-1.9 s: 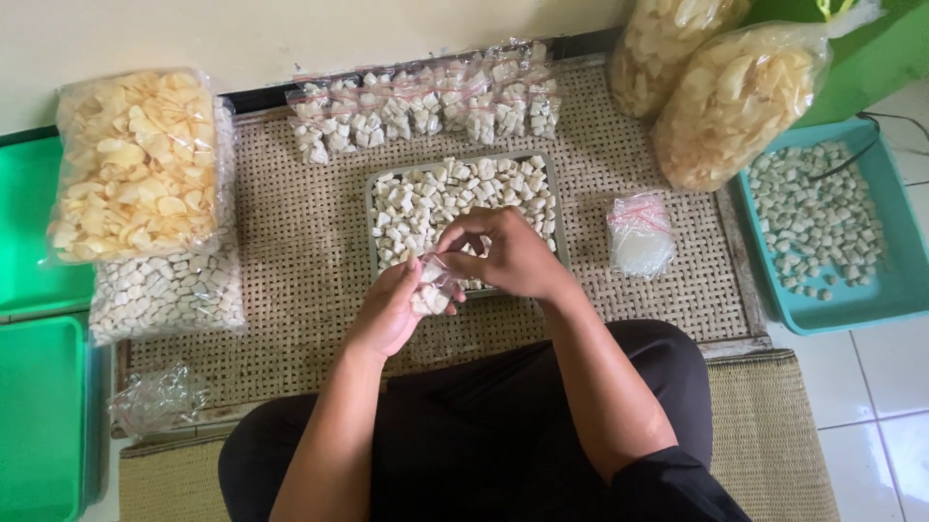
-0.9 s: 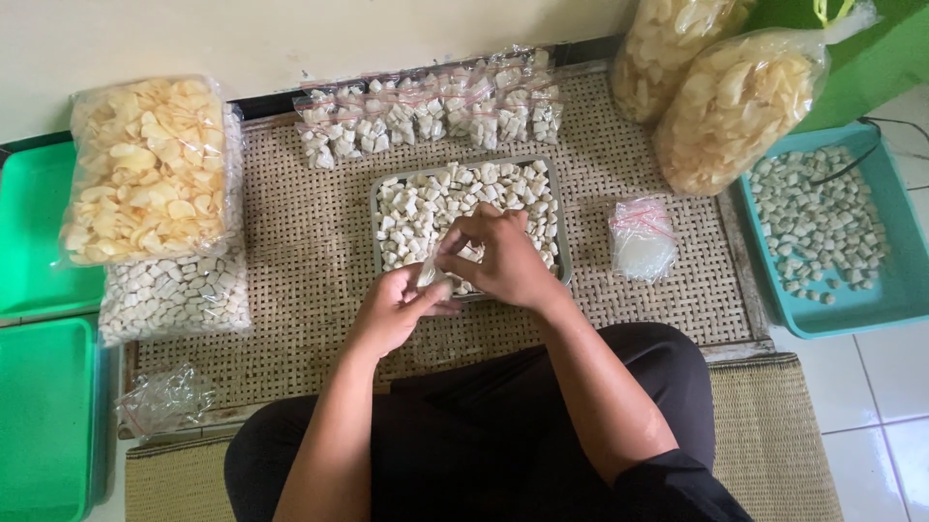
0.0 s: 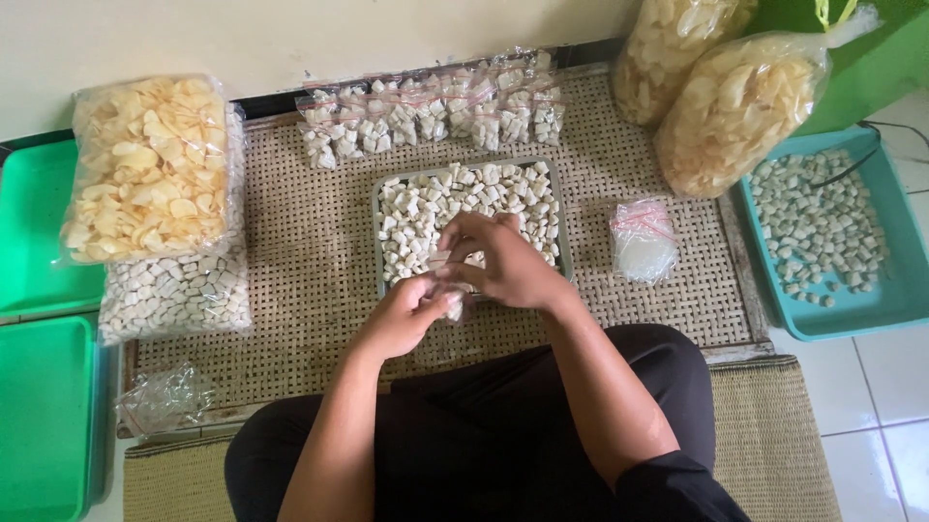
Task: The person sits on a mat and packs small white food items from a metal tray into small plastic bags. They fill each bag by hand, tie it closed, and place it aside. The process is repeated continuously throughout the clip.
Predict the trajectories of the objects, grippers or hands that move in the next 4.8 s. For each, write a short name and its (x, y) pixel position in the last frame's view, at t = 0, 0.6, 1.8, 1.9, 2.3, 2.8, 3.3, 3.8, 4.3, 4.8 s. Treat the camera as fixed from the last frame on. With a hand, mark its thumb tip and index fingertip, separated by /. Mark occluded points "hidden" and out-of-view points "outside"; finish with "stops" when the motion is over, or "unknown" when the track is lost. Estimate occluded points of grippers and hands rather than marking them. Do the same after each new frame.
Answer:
small plastic bag of white pieces: (450, 297) (420, 252) (413, 276) (418, 276) (422, 288) (417, 287) (425, 290) (416, 273) (399, 269) (398, 272)
small white food piece: hidden hidden (465, 209) (448, 241) hidden hidden hidden hidden hidden hidden
left hand: (452, 303)/(461, 296) (426, 288)/(431, 285) (384, 250)/(433, 247) (394, 253)/(438, 251) (410, 251)/(448, 262) (392, 245)/(447, 255) (422, 264)/(450, 278) (425, 257)/(438, 253) (349, 236)/(409, 230) (367, 247)/(409, 233)
right hand: (443, 275)/(437, 252) (373, 311)/(376, 306) (461, 223)/(475, 210) (447, 233)/(458, 229) (427, 283)/(421, 262) (419, 273)/(417, 266) (436, 263)/(427, 264) (475, 219)/(474, 209) (497, 249)/(500, 244) (493, 249)/(482, 242)

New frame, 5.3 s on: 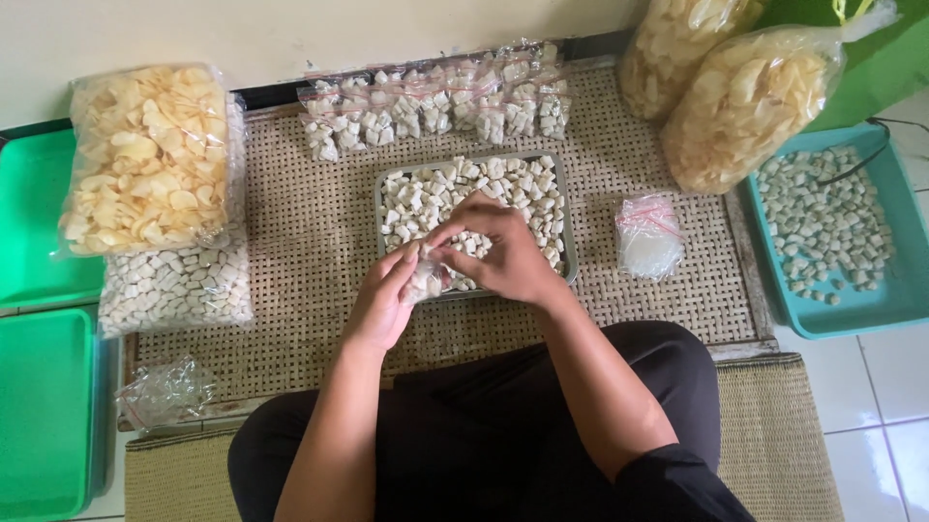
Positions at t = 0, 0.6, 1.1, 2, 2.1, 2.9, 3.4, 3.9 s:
left hand: (417, 252)/(443, 242) (449, 276)/(451, 276) (442, 263)/(449, 253) (409, 239)/(447, 254) (408, 242)/(446, 259) (455, 267)/(460, 282) (456, 279)/(457, 276) (426, 256)/(428, 240)
right hand: (436, 250)/(430, 243) (437, 263)/(432, 256) (486, 212)/(482, 205) (435, 251)/(431, 242) (433, 250)/(426, 249) (432, 260)/(430, 259) (445, 252)/(437, 254) (528, 224)/(522, 214)

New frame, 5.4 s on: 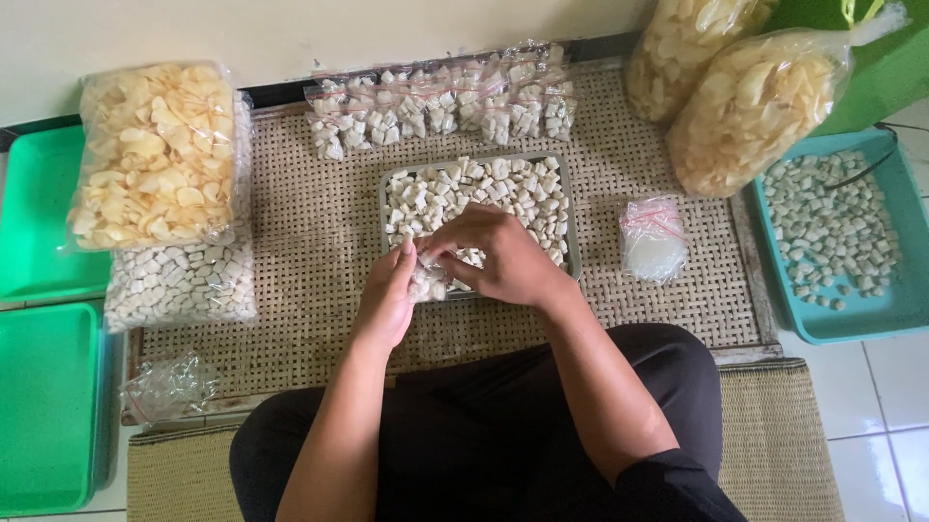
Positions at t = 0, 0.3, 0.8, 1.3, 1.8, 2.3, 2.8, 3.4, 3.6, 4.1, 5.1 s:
small plastic bag of white pieces: (427, 278) (429, 282) (432, 285) (436, 286) (410, 269) (408, 264) (405, 268) (429, 272) (432, 277) (434, 285) (432, 271)
left hand: (409, 239)/(445, 249) (409, 240)/(450, 257) (445, 259)/(454, 251) (453, 266)/(461, 264) (370, 227)/(426, 233) (354, 229)/(415, 224) (353, 234)/(418, 234) (408, 237)/(444, 249) (415, 236)/(451, 248) (412, 241)/(451, 267) (436, 248)/(443, 247)
right hand: (434, 257)/(424, 253) (428, 276)/(422, 263) (431, 258)/(424, 257) (456, 230)/(445, 213) (524, 243)/(518, 235) (497, 250)/(498, 244) (501, 250)/(498, 250) (448, 231)/(435, 227) (439, 256)/(427, 250) (428, 275)/(426, 263) (442, 251)/(434, 229)

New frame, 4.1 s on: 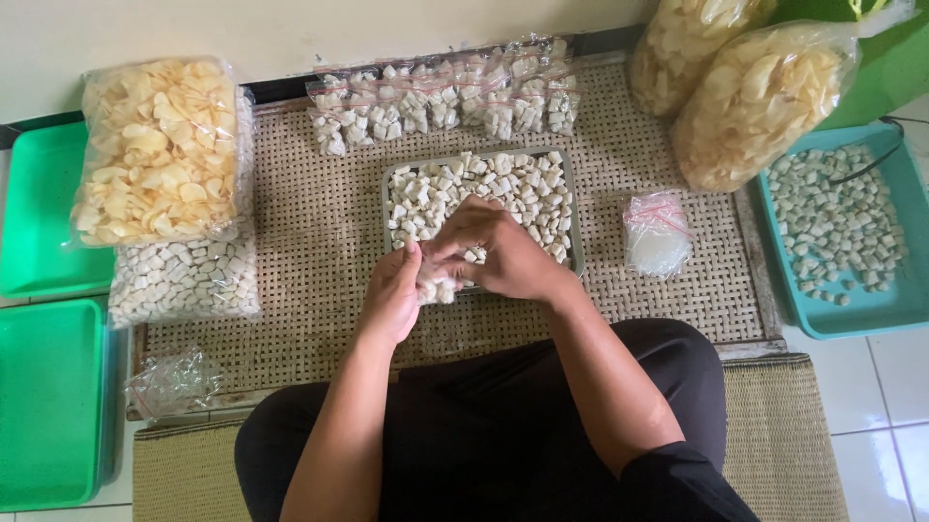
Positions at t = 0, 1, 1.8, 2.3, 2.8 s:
small plastic bag of white pieces: (437, 281) (435, 267) (442, 267) stops
left hand: (414, 237)/(454, 263) (439, 244)/(446, 243) (444, 259)/(446, 245) (445, 255)/(451, 244) (421, 243)/(430, 241)
right hand: (432, 271)/(429, 259) (445, 247)/(437, 225) (451, 248)/(441, 243) (447, 255)/(444, 247) (450, 238)/(445, 215)

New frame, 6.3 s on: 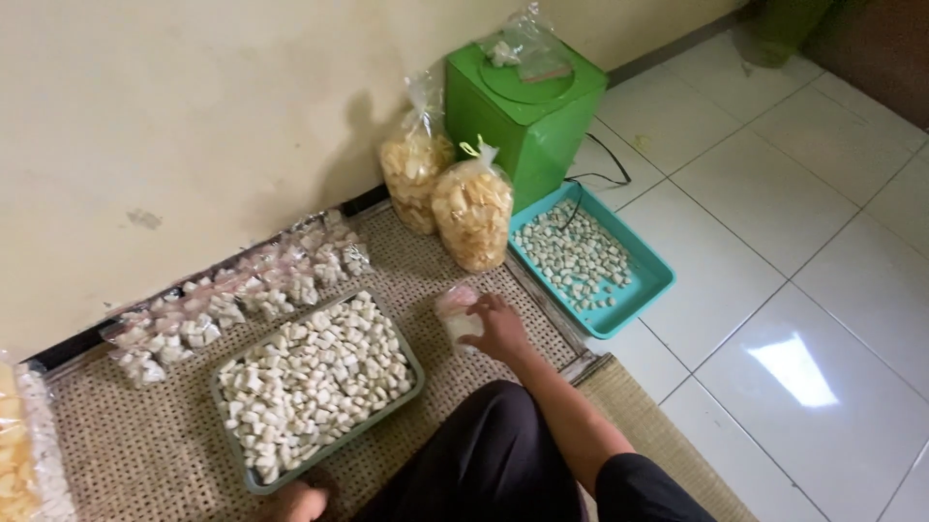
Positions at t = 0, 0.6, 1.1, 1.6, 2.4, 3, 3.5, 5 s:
small empty clear zip bag: hidden (464, 319) (478, 341) (436, 351) (275, 457) (275, 448) (271, 447) (280, 441)
left hand: (329, 485)/(322, 512) (486, 351)/(476, 350) (478, 336)/(476, 338) (435, 362)/(433, 358) (281, 463)/(281, 456) (272, 436)/(273, 432) (263, 435)/(268, 435) (273, 443)/(272, 429)
right hand: (462, 343)/(468, 314) (479, 319)/(481, 315) (471, 347)/(470, 341) (463, 333)/(469, 325) (267, 468)/(270, 461) (271, 449)/(276, 438) (271, 447)/(270, 439) (278, 438)/(284, 417)

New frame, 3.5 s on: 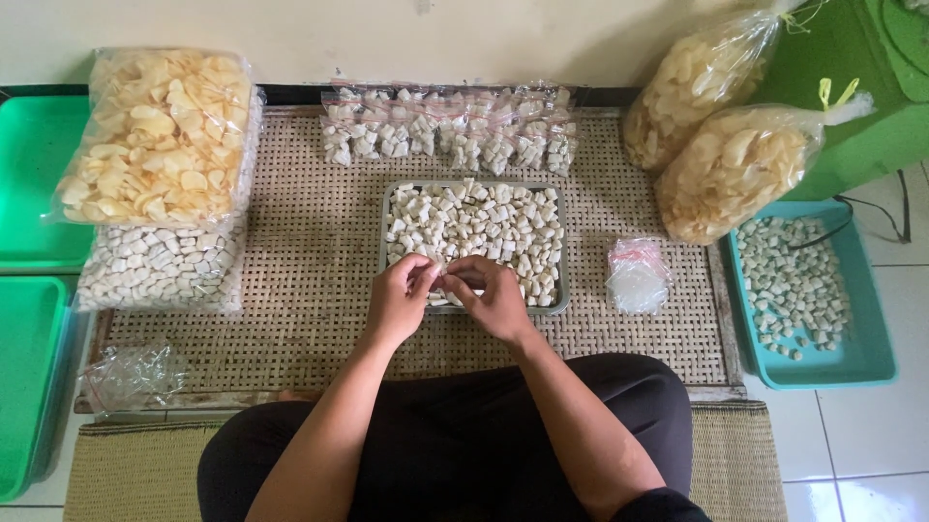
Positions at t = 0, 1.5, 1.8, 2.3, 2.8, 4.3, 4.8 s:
right hand: (442, 282)/(440, 274) (448, 277)/(458, 261) (455, 277)/(461, 260) (455, 273)/(466, 265) (457, 270)/(471, 261) (452, 279)/(468, 256) (451, 278)/(466, 255)

